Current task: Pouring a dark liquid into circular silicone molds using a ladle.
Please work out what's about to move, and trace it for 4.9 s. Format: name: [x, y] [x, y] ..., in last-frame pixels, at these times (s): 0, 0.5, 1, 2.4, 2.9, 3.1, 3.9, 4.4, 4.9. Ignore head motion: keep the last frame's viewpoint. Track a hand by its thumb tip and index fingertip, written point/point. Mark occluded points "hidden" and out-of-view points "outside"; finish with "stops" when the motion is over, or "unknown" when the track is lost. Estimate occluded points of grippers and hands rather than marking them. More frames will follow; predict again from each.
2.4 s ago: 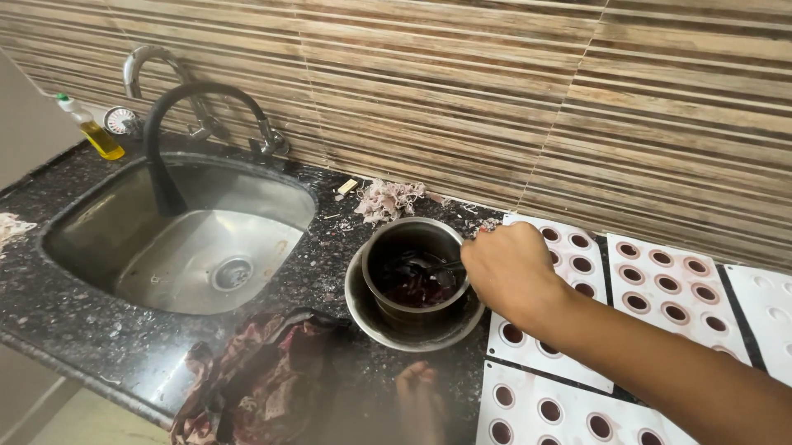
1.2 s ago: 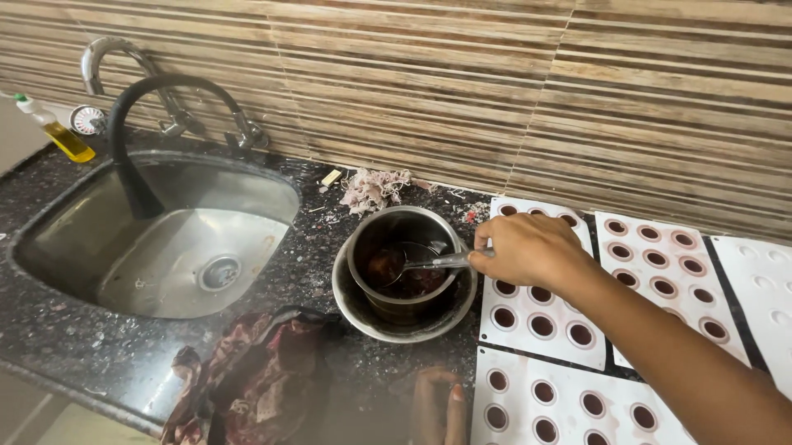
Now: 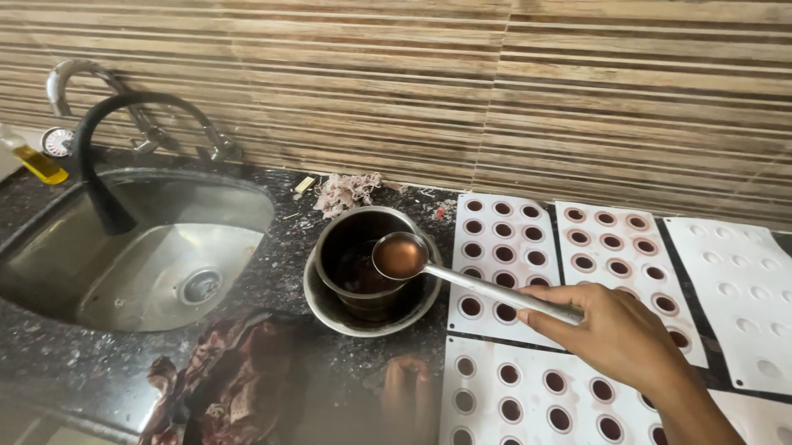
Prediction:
long-handled steel ladle: [468, 283] [504, 299] [694, 327] outside outside outside outside outside outside
right hand: [524, 320]/[530, 302] [571, 348]/[570, 326] [771, 419]/[786, 418] outside outside outside outside outside outside

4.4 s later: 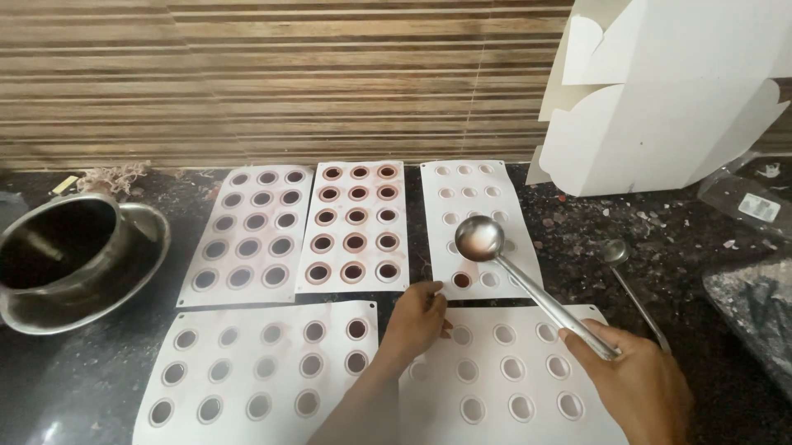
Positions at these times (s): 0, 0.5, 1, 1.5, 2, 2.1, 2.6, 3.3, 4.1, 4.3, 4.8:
long-handled steel ladle: [530, 284] [516, 271] [503, 278] [546, 287] [534, 297] [532, 299] [527, 301] [502, 277] [263, 224] [118, 227] [73, 220]
left hand: [441, 296]/[440, 287] [436, 306]/[435, 290] [432, 310]/[433, 294] [431, 315]/[434, 297] [433, 320]/[436, 301] [432, 320]/[435, 301] [429, 322]/[434, 302] [342, 316]/[355, 295] [194, 282]/[213, 270] [182, 286]/[196, 274] [182, 297]/[190, 292]
right hand: [564, 343]/[586, 335] [551, 326]/[572, 315] [556, 333]/[566, 321] [588, 352]/[607, 339] [573, 365]/[589, 348] [572, 368]/[587, 350] [564, 373]/[579, 362] [534, 348]/[544, 336] [296, 290]/[315, 286] [173, 252]/[184, 231] [106, 216]/[101, 216]

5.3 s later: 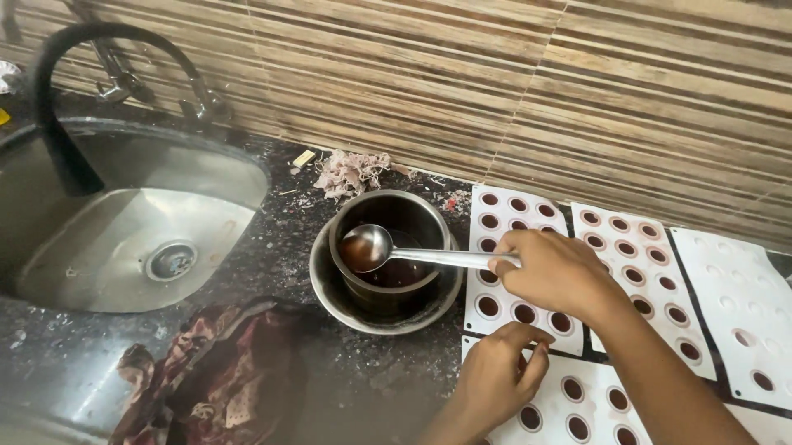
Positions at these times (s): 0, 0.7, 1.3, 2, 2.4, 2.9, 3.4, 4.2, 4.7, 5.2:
long-handled steel ladle: [428, 256] [489, 259] [503, 267] [679, 304] outside outside outside outside outside outside
left hand: [544, 352]/[546, 342] [556, 363]/[557, 354] [555, 359]/[555, 354] [550, 358]/[557, 350] [673, 394]/[671, 379] [736, 417]/[734, 406] [705, 405]/[704, 388] [726, 418]/[724, 405] [735, 398]/[726, 381] [681, 373]/[673, 362]
right hand: [500, 269]/[507, 263] [542, 300]/[554, 274] [554, 309]/[565, 289] [740, 379]/[742, 365] outside outside outside outside outside outside

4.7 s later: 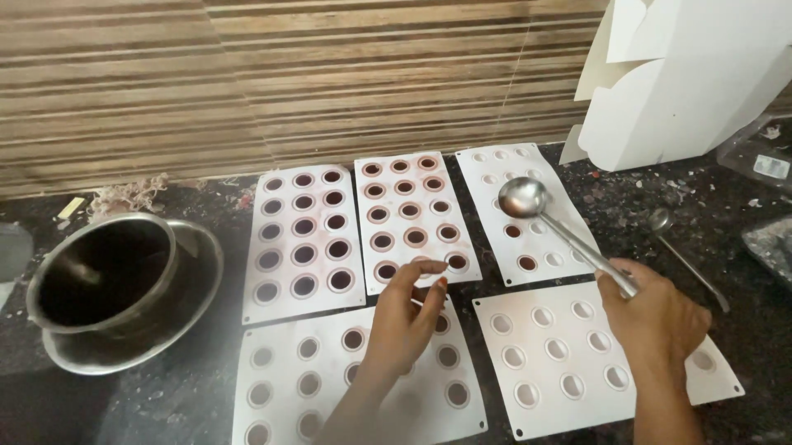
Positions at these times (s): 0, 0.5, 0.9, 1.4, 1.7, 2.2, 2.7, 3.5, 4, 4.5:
long-handled steel ladle: [564, 232] [558, 215] [556, 213] [513, 174] [218, 186] [115, 261] [122, 267] [208, 236] [380, 195] [549, 221]
left hand: [442, 284]/[444, 271] [408, 279]/[410, 271] [394, 271]/[393, 262] [376, 269]/[372, 259] [371, 272]/[366, 263] [372, 275]/[362, 258] [368, 283]/[362, 267] [376, 279]/[374, 269] [389, 279]/[388, 269] [391, 281]/[392, 268]
right hand: [602, 284]/[615, 272] [599, 259]/[612, 249] [602, 262]/[612, 252] [554, 235]/[570, 215] [299, 213]/[304, 185] [170, 245]/[170, 245] [195, 248]/[198, 237] [272, 235]/[276, 219] [446, 227]/[440, 210] [591, 266]/[606, 259]

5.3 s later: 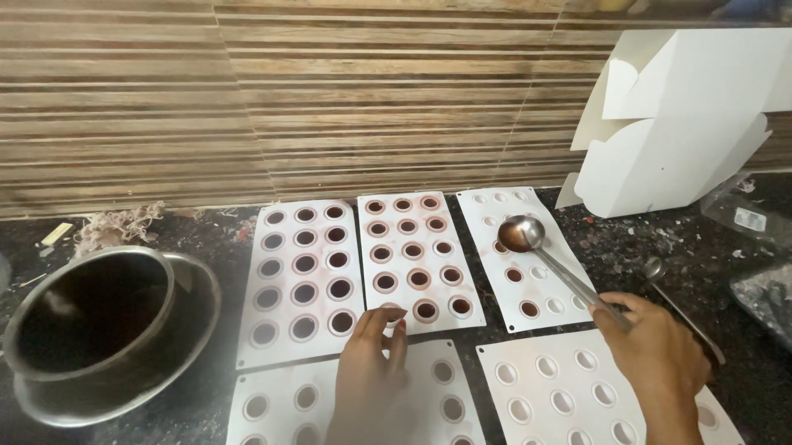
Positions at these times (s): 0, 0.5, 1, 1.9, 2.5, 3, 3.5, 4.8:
long-handled steel ladle: [559, 268] [559, 269] [562, 270] [581, 267] [577, 267] [567, 271] [451, 203] [153, 284]
right hand: [597, 316]/[606, 305] [596, 316]/[607, 306] [601, 315]/[610, 306] [616, 316]/[627, 305] [610, 323]/[623, 308] [603, 329]/[612, 310] [500, 262]/[509, 238] [224, 277]/[227, 270]

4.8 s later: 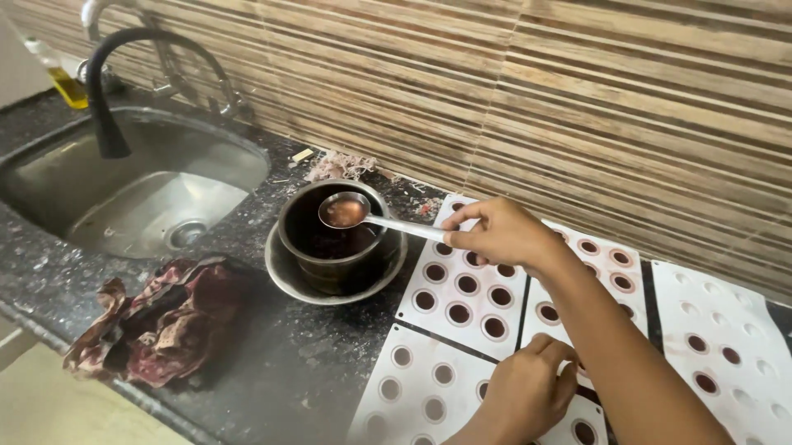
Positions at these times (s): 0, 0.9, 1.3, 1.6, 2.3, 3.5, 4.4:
long-handled steel ladle: [391, 224] [482, 259] [715, 334] [790, 364] [784, 368] [782, 364] outside
right hand: [445, 242]/[443, 236] [557, 304]/[549, 288] [776, 395]/[775, 380] outside outside outside outside

